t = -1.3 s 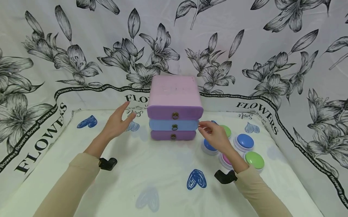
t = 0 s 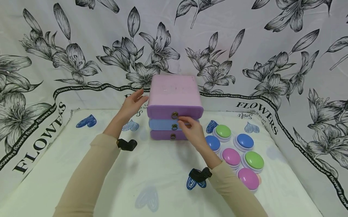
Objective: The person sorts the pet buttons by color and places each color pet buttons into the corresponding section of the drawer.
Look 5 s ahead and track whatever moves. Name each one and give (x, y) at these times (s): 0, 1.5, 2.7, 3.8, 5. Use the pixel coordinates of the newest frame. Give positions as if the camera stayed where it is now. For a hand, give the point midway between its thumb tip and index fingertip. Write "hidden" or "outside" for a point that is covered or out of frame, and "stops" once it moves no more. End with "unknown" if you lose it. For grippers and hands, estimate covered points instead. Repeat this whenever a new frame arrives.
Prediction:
purple plastic drawer: (175, 112) (175, 112) (175, 122) (175, 130) (176, 135)
right hand: (174, 120) (167, 118) (168, 135) (169, 150) (169, 161)

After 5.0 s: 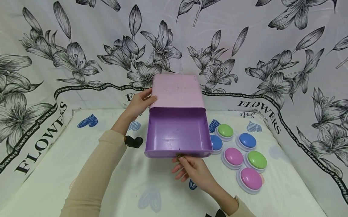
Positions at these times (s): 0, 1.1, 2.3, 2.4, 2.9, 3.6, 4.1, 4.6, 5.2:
pink pet button: (251, 179) (251, 179) (251, 179) (251, 179) (251, 179) (250, 179) (250, 178) (251, 172) (247, 154)
right hand: (172, 161) (173, 165) (230, 165) (236, 165) (246, 171) (247, 176) (246, 177) (247, 170) (242, 151)

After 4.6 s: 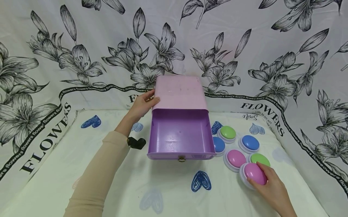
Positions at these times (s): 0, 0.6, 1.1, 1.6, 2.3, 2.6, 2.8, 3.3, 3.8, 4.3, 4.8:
pink pet button: (254, 174) (250, 156) (244, 139) (234, 128) (213, 120) (201, 123) (194, 125) (181, 128) (171, 128) (167, 129) (166, 130)
right hand: (250, 172) (245, 153) (239, 137) (230, 126) (207, 119) (194, 122) (187, 124) (173, 128) (162, 129) (158, 129) (158, 129)

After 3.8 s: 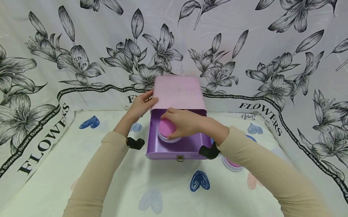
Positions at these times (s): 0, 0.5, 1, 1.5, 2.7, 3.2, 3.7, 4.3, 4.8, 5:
right hand: (160, 129) (156, 129) (156, 129) (156, 127) (187, 119) (212, 122) (230, 133) (233, 149) (233, 153) (232, 155)

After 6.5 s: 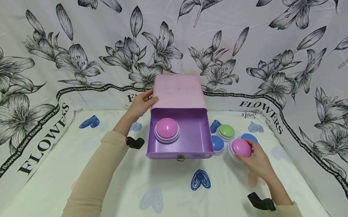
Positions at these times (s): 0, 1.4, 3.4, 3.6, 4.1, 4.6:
pink pet button: (240, 149) (230, 125) (192, 134) stops
right hand: (238, 147) (227, 125) (187, 133) stops

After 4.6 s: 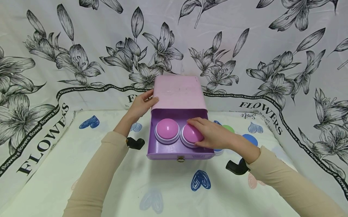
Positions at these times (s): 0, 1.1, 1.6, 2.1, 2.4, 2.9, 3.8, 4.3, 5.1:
right hand: (187, 134) (188, 134) (182, 158) (176, 177) (175, 176) (174, 171) (173, 164) (173, 163) (173, 158)

